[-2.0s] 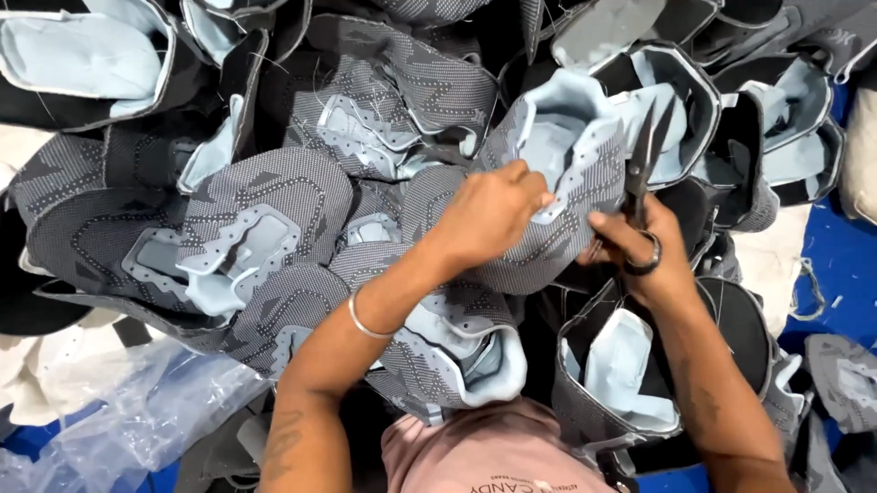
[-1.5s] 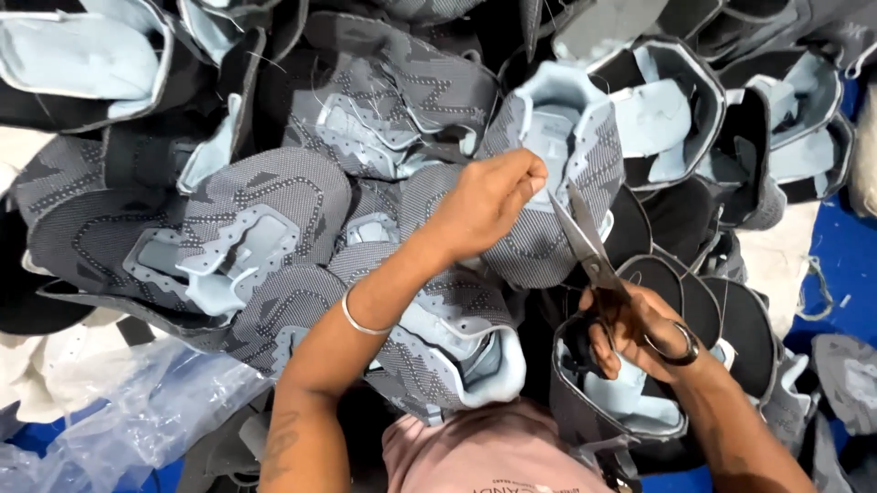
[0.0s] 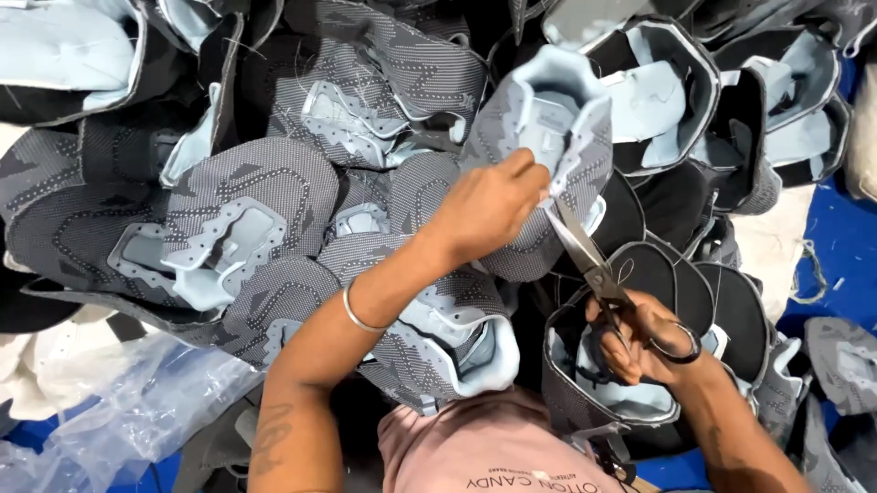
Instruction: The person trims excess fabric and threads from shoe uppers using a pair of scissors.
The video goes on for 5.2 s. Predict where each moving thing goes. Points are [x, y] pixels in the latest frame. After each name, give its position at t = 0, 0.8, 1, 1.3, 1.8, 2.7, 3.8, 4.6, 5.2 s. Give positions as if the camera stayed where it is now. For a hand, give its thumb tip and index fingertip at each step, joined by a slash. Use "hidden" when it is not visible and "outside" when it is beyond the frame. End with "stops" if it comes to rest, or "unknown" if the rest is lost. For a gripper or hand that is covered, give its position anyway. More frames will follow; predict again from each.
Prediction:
large metal scissors: [604, 283] [584, 273] [582, 266] [585, 270] [589, 272] [548, 283] [644, 199] [610, 188] [612, 196]
grey knit shoe upper with pale blue tongue: [537, 164] [548, 165] [543, 160] [552, 160] [549, 164] [543, 173] [533, 197] stops
left hand: [544, 196]/[541, 184] [517, 198]/[509, 174] [514, 187]/[504, 176] [498, 196]/[494, 183] [505, 194]/[500, 189] [535, 157]/[551, 111] [500, 132]/[509, 117] [494, 119]/[508, 128] [498, 127]/[510, 134]
right hand: [655, 307]/[592, 316] [606, 306]/[575, 305] [603, 305]/[574, 305] [601, 306]/[575, 303] [619, 313]/[579, 308] [550, 325]/[549, 326] [629, 225]/[661, 193] [640, 193]/[639, 177] [623, 223]/[627, 182]

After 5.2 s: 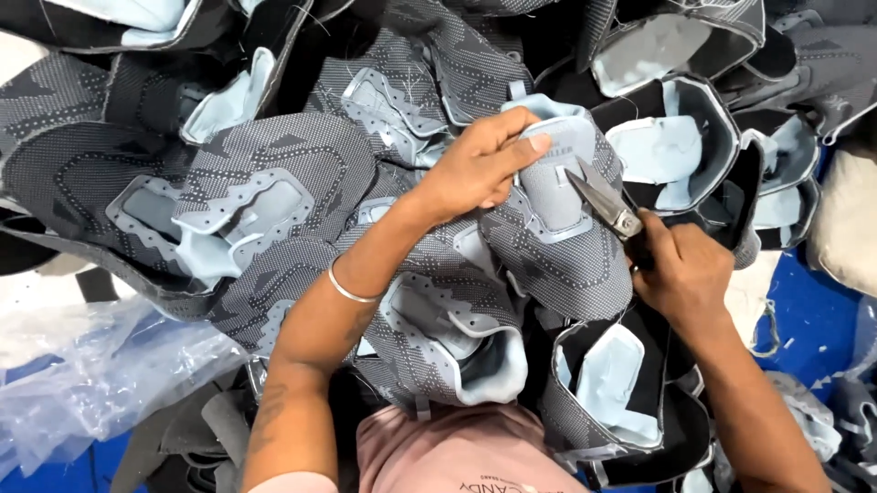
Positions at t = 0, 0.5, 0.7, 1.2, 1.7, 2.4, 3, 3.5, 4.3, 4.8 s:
large metal scissors: [625, 223] [621, 211] [625, 205] [633, 222] [637, 218] [617, 210] [637, 219] [619, 215] [658, 192] [652, 173]
grey knit shoe upper with pale blue tongue: [559, 208] [560, 206] [564, 203] [559, 205] [557, 210] [554, 213] [561, 207] [550, 211] [565, 203] [575, 176]
left hand: [545, 140]/[550, 149] [542, 138]/[544, 152] [537, 132]/[548, 138] [535, 134]/[541, 146] [539, 141]/[542, 154] [543, 143]/[548, 157] [530, 131]/[537, 143] [532, 134]/[540, 150] [539, 137]/[554, 109] [547, 155]/[557, 134]
right hand: [631, 250]/[642, 212] [635, 233]/[641, 196] [640, 227]/[647, 209] [639, 239]/[663, 207] [645, 229]/[666, 197] [626, 224]/[639, 189] [627, 239]/[647, 213] [638, 228]/[643, 193] [612, 227]/[638, 197] [635, 222]/[602, 184]

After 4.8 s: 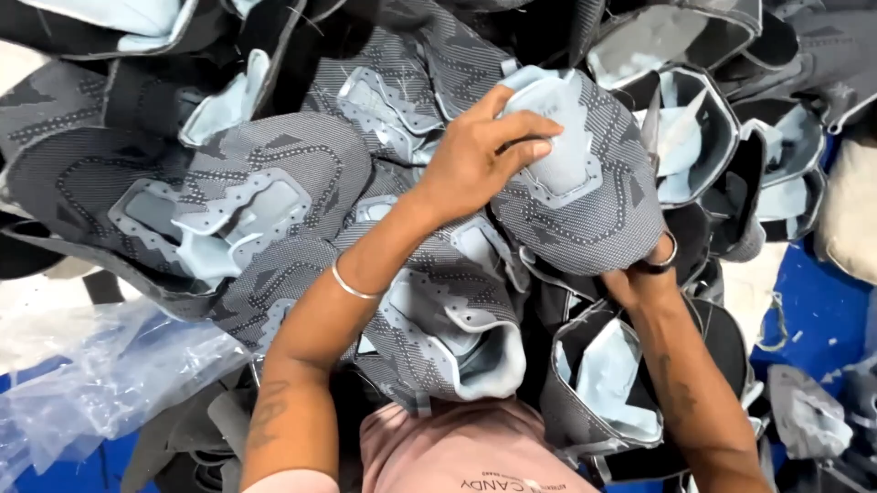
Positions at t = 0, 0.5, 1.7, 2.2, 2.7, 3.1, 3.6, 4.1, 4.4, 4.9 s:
large metal scissors: [655, 167] [682, 202] [620, 201] [615, 203] [612, 204] [615, 212] [615, 214] [657, 216] [697, 184] [760, 145]
grey knit shoe upper with pale blue tongue: [575, 171] [566, 185] [571, 188] [564, 190] [574, 188] [572, 187] [574, 184] [583, 183] [589, 205] [613, 209]
left hand: [545, 151]/[555, 129] [543, 154]/[538, 144] [551, 153]/[546, 147] [555, 157]/[558, 146] [550, 157]/[563, 147] [562, 158]/[571, 139] [568, 156]/[558, 150] [561, 107]/[540, 45] [556, 172]/[559, 148] [570, 162]/[552, 117]
right hand: [637, 217]/[605, 179] [678, 240]/[689, 214] [638, 209]/[645, 185] [636, 215]/[640, 187] [642, 229]/[638, 191] [634, 227]/[640, 202] [635, 231]/[642, 205] [627, 236]/[659, 216] [652, 223]/[658, 194] [666, 214]/[685, 171]

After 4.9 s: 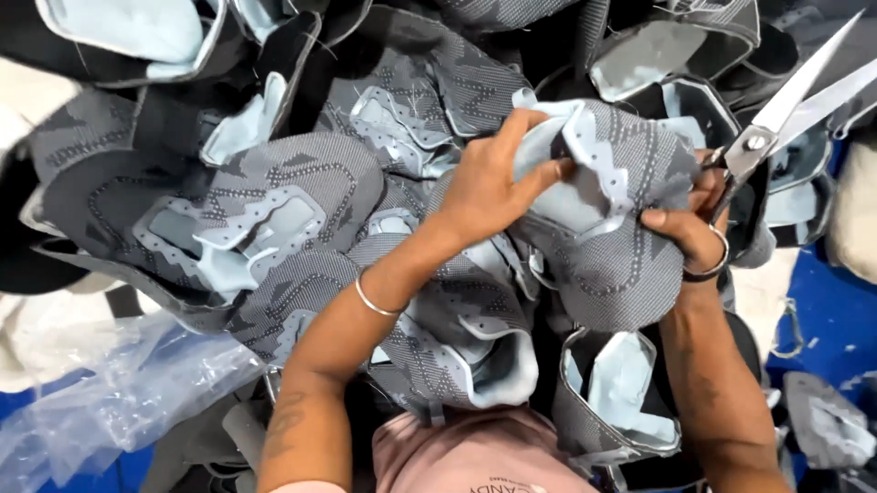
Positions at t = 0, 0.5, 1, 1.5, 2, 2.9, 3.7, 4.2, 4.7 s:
large metal scissors: [751, 147] [724, 137] [753, 172] [788, 214] [728, 198] hidden [664, 158] [672, 162] [680, 166]
grey knit shoe upper with pale blue tongue: [610, 212] [648, 200] [649, 200] [587, 146] [586, 177] hidden [579, 214] [660, 150] [610, 198]
grey shoe upper with black and pale blue lining: hidden hidden hidden hidden hidden outside outside [390, 110] [390, 110]
left hand: [565, 166]/[546, 124] [589, 227]/[594, 201] [572, 167]/[554, 69] [513, 121]/[545, 120] [513, 121]/[556, 142] [771, 183]/[800, 123] outside [618, 278]/[626, 266] [559, 202]/[534, 130]
right hand: [662, 216]/[679, 174] [702, 186]/[677, 153] [717, 196]/[693, 174] [681, 221]/[741, 209] [646, 243]/[660, 223] [602, 191]/[605, 209] [621, 194]/[627, 192] [641, 202]/[637, 194] [638, 206]/[641, 202]

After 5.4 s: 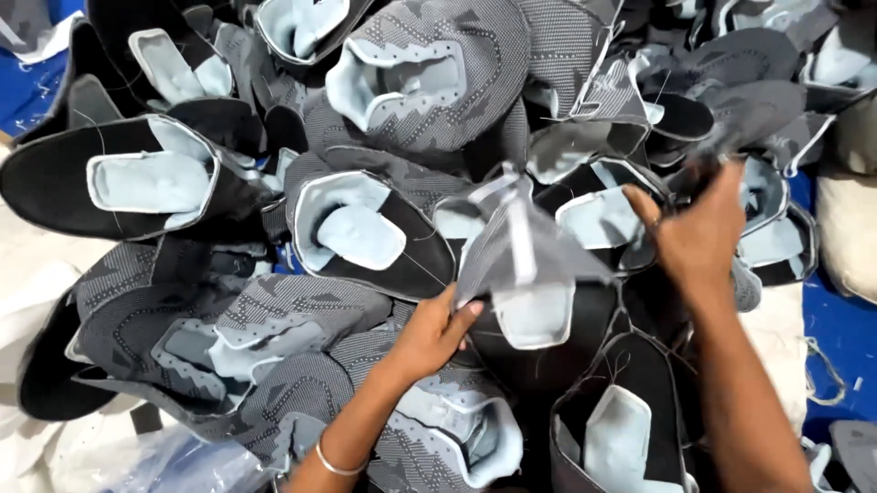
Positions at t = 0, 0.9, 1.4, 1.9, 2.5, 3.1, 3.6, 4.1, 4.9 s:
large metal scissors: [713, 157] [708, 227] [705, 281] [505, 154] [513, 181] [495, 252] [483, 296] [472, 308] [540, 279]
grey knit shoe upper with pale blue tongue: [534, 288] [524, 281] [528, 158] [434, 220] [374, 226] [371, 190] [388, 221] [357, 257] [288, 272]
grey shoe upper with black and pale blue lining: [603, 216] [592, 277] [582, 332] stops
left hand: [477, 316]/[481, 296] [466, 298]/[460, 272] [415, 179]/[386, 196] [398, 199]/[376, 187] [326, 230]/[334, 209] [354, 260]/[346, 239] [351, 346]/[344, 326] [266, 258]/[265, 238] [153, 299]/[146, 260]

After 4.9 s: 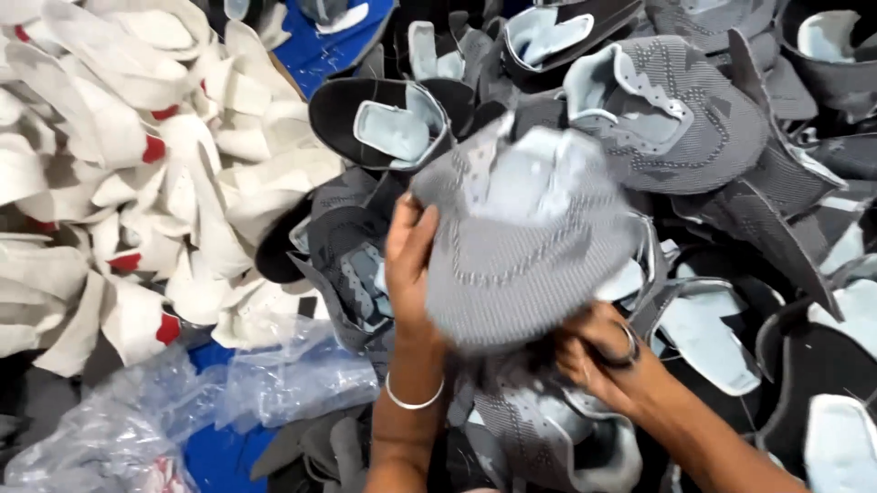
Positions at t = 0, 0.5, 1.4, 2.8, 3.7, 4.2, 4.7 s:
large metal scissors: [713, 355] [804, 355] [701, 431] [711, 423] [699, 407] [707, 412] [701, 434]
grey knit shoe upper with pale blue tongue: [523, 233] [678, 331] [645, 327] [641, 335] [649, 326] [654, 336] [650, 328]
left hand: [427, 211]/[433, 183] [674, 419]/[698, 402] [621, 320]/[626, 313] [637, 328]/[641, 317] [648, 325]/[644, 324] [661, 334]/[641, 322] [645, 325]/[639, 311]
right hand: [573, 319]/[575, 333] [718, 391]/[738, 378] outside/[674, 470] [726, 455]/[695, 453] [687, 451]/[682, 425] [729, 440]/[687, 436] [741, 461]/[686, 460]

